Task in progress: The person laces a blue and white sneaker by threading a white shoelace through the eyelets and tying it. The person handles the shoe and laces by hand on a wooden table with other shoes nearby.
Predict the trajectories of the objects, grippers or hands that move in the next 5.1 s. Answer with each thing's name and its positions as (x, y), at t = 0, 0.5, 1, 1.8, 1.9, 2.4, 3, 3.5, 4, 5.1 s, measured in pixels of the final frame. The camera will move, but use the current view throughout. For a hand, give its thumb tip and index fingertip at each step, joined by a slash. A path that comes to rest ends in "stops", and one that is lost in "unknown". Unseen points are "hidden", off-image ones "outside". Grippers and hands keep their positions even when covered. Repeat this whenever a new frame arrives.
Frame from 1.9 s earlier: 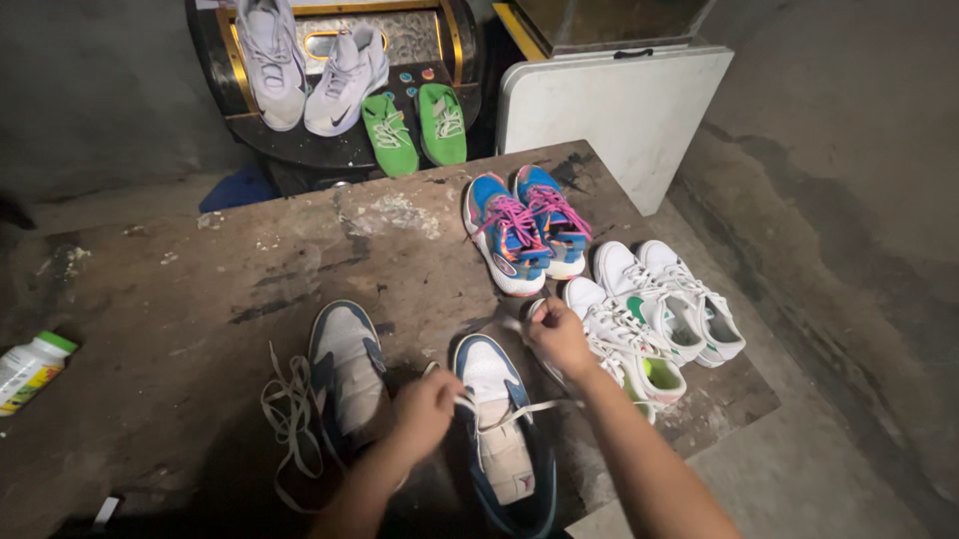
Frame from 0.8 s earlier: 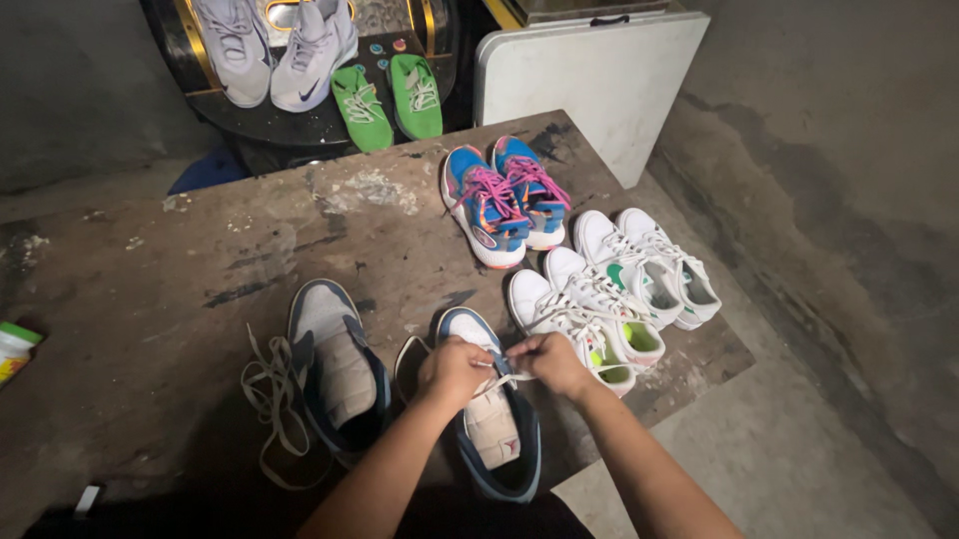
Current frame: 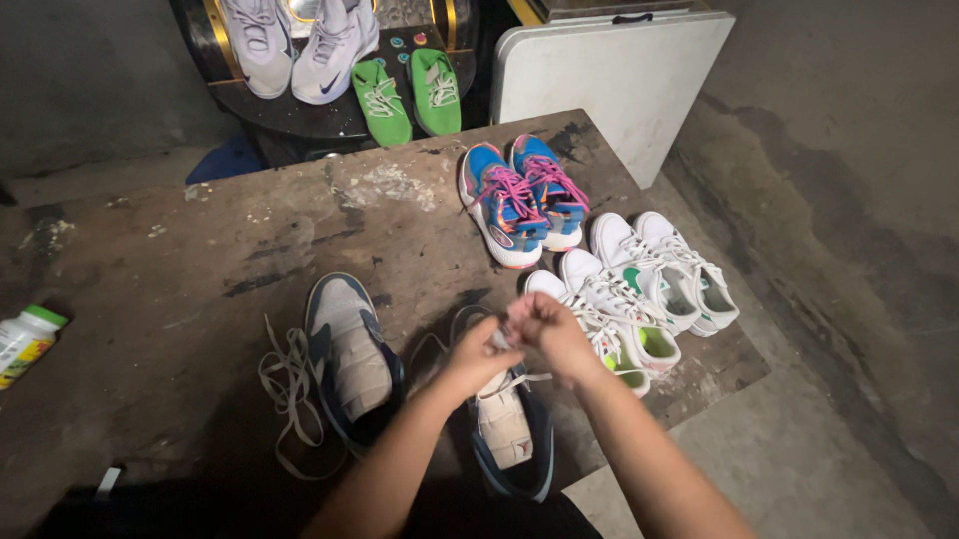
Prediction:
blue and white sneaker: (503, 407) (494, 401) (494, 401) (497, 402) (500, 404) (510, 411) (508, 403) (501, 398) (498, 386) (497, 384)
white shoelace: (503, 374) (451, 354) (439, 377) (502, 360) (509, 361) (512, 365) (498, 358) (496, 352) (545, 332) (520, 342)
left hand: (523, 354)/(514, 329) (295, 254)/(310, 254) (442, 296)/(438, 286) (502, 359)/(505, 352) (510, 363)/(508, 363) (514, 365)/(508, 364) (503, 354)/(502, 352) (506, 350)/(504, 348) (509, 368)/(498, 335) (448, 391)/(448, 375)
right hand: (519, 323)/(512, 312) (512, 336)/(515, 334) (463, 439)/(444, 434) (525, 374)/(517, 363) (525, 374)/(518, 364) (532, 374)/(521, 364) (533, 372)/(524, 363) (520, 352)/(514, 352) (749, 307)/(744, 293) (748, 226)/(745, 208)

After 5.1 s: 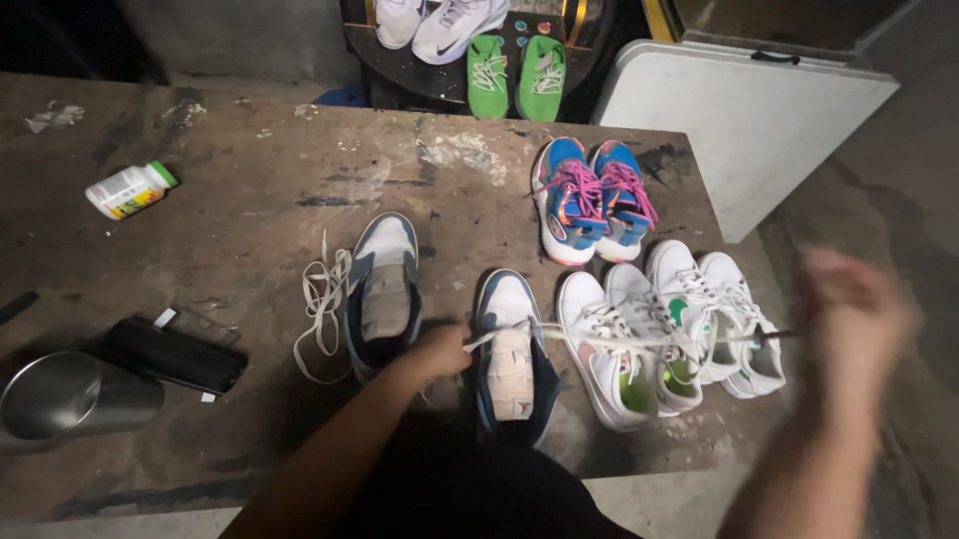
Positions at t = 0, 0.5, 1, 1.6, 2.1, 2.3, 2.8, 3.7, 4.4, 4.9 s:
white shoelace: (547, 329) (544, 326) (508, 323) (503, 322) (494, 316) (479, 297) (497, 321) (564, 337) (520, 331) (504, 304)
left hand: (467, 354)/(471, 341) (551, 288)/(557, 265) (484, 337)/(478, 315) (482, 328)/(482, 320) (452, 267)/(455, 275) (374, 188)/(383, 195) (314, 148)/(318, 149) (497, 327)/(493, 324) (488, 329)/(487, 321) (363, 202)/(371, 203)
right hand: (820, 283)/(823, 264) (676, 289)/(681, 274) (505, 325)/(509, 322) (496, 321)/(494, 319) (501, 360)/(531, 290) (507, 358)/(541, 295) (589, 343)/(590, 331) outside (535, 349)/(551, 326) (553, 350)/(568, 331)

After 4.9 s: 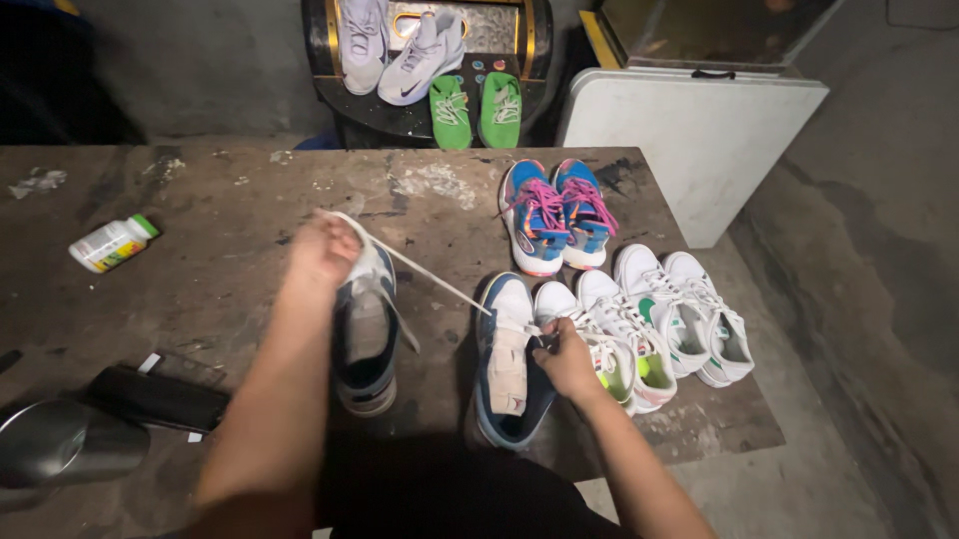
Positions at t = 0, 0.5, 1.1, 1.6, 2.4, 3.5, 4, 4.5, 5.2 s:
white shoelace: (487, 311) (520, 329) (521, 318) (511, 323) (502, 324) (496, 323) (520, 325) (519, 326) (509, 315)
left hand: (350, 226)/(357, 226) (500, 323)/(496, 309) (471, 334)/(465, 321) (437, 294)/(438, 288) (473, 321)/(475, 321) (488, 344)/(486, 316) (517, 324)/(515, 320) (518, 320)/(514, 319) (503, 306)/(504, 311)
right hand: (535, 351)/(548, 332) (557, 339)/(557, 336) (687, 291)/(687, 304) (694, 284)/(699, 290) (521, 323)/(524, 311) (501, 330)/(502, 329) (541, 331)/(537, 318) (541, 327)/(542, 328) (527, 315)/(527, 311)

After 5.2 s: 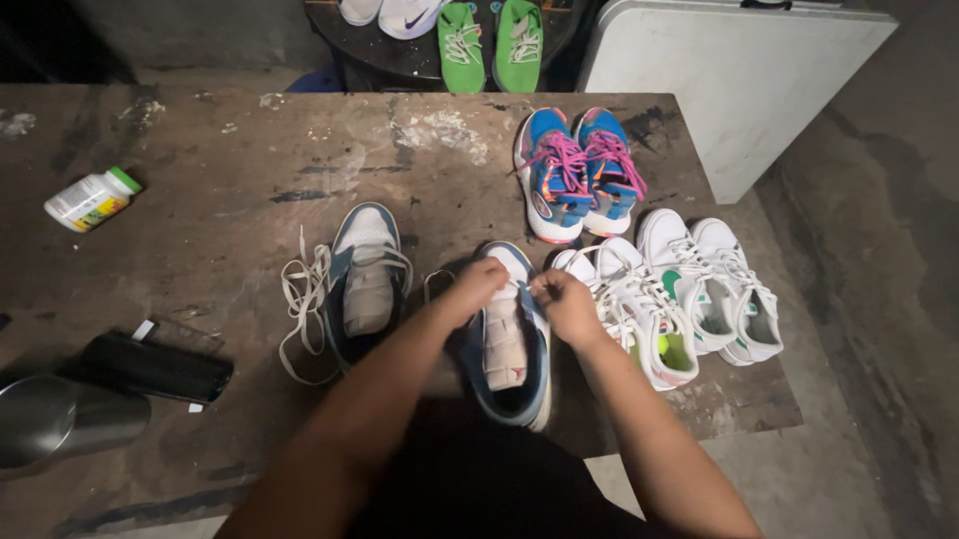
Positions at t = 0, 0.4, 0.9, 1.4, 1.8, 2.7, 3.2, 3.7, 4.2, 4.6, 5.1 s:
blue and white sneaker: (506, 335) (518, 338) stops
white shoelace: (515, 289) (521, 296) (532, 297) (517, 293) (511, 295) (509, 294) (518, 298) (537, 296) (521, 290) (518, 284) (504, 294)
left hand: (509, 277)/(509, 283) (522, 290)/(519, 287) (520, 303)/(528, 294) (502, 285)/(512, 280) (499, 291)/(496, 281) (488, 294)/(488, 291) (493, 299)/(493, 292) (533, 292)/(532, 290) (456, 297)/(448, 271) (477, 195)/(476, 202) (398, 23)/(406, 7)
right hand: (536, 291)/(536, 286) (547, 297)/(553, 289) (564, 299)/(561, 282) (546, 296)/(545, 291) (519, 304)/(516, 295) (515, 297)/(517, 289) (531, 293)/(529, 292) (562, 302)/(560, 294) (590, 293)/(586, 293) (579, 297)/(577, 294) (902, 141)/(873, 164)

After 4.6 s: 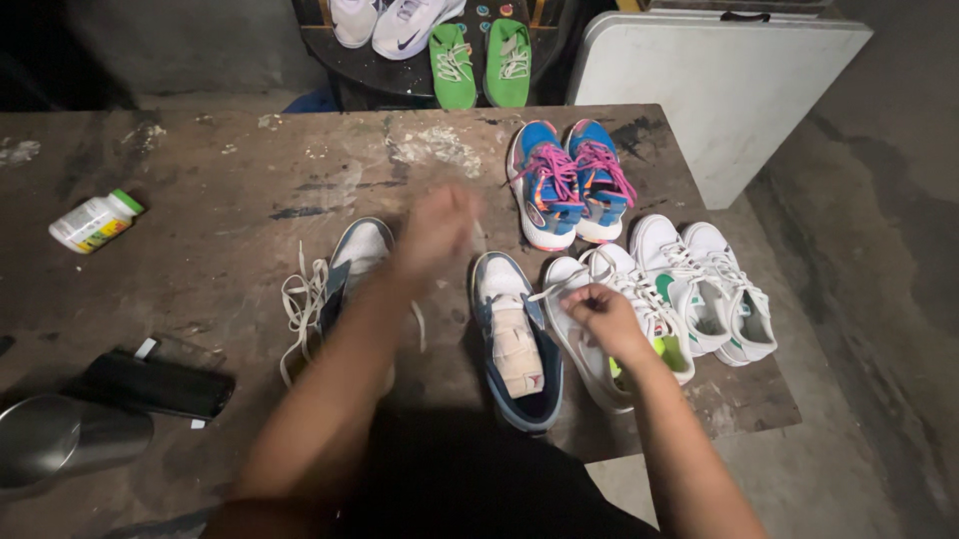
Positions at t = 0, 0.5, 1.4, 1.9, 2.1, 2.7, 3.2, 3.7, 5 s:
white shoelace: (512, 298) (493, 308) (527, 309) stops
left hand: (470, 212)/(468, 219) (384, 56)/(391, 42) (525, 303)/(524, 302) (519, 303)/(518, 305) (520, 306)/(519, 305) (512, 306)/(516, 307) (521, 299)/(520, 299) (523, 305)/(520, 295) (519, 308)/(516, 309)
right hand: (573, 309)/(572, 306) (867, 153)/(842, 176) (549, 327)/(555, 317) (544, 314)/(535, 303) (540, 307)/(532, 299) (545, 314)/(539, 308) (539, 300)/(534, 296) stops

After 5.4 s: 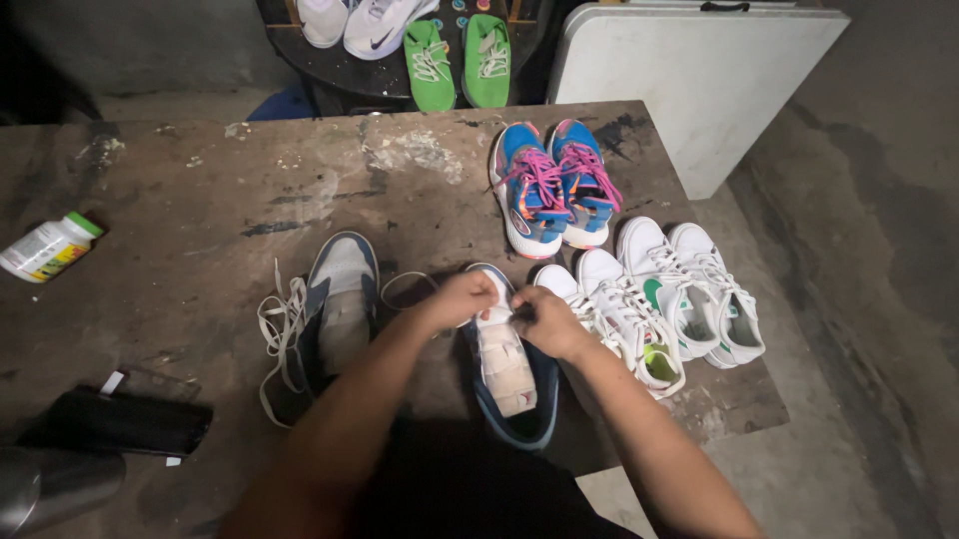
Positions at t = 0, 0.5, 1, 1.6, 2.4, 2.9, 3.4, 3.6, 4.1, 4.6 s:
blue and white sneaker: (506, 356) (511, 359) (535, 362) (544, 383) (516, 369) (501, 364) (506, 359) (515, 367) (556, 403) (562, 419)
white shoelace: (502, 314) (491, 317) (518, 329) (540, 356) (496, 325) (475, 329) (488, 317) (503, 330) (558, 401) (558, 424)
left hand: (495, 304)/(496, 301) (473, 326)/(465, 322) (476, 330)/(487, 334) (509, 353)/(504, 341) (479, 327)/(476, 319) (467, 319)/(467, 333) (481, 323)/(471, 322) (496, 332)/(487, 329) (550, 379)/(532, 326) (546, 402)/(541, 345)
right hand: (515, 326)/(517, 305) (510, 323)/(507, 306) (564, 349)/(556, 329) (570, 369)/(568, 354) (504, 329)/(503, 330) (482, 325)/(480, 320) (502, 315)/(497, 310) (520, 334)/(521, 330) (564, 414)/(569, 409) (566, 437)/(607, 396)

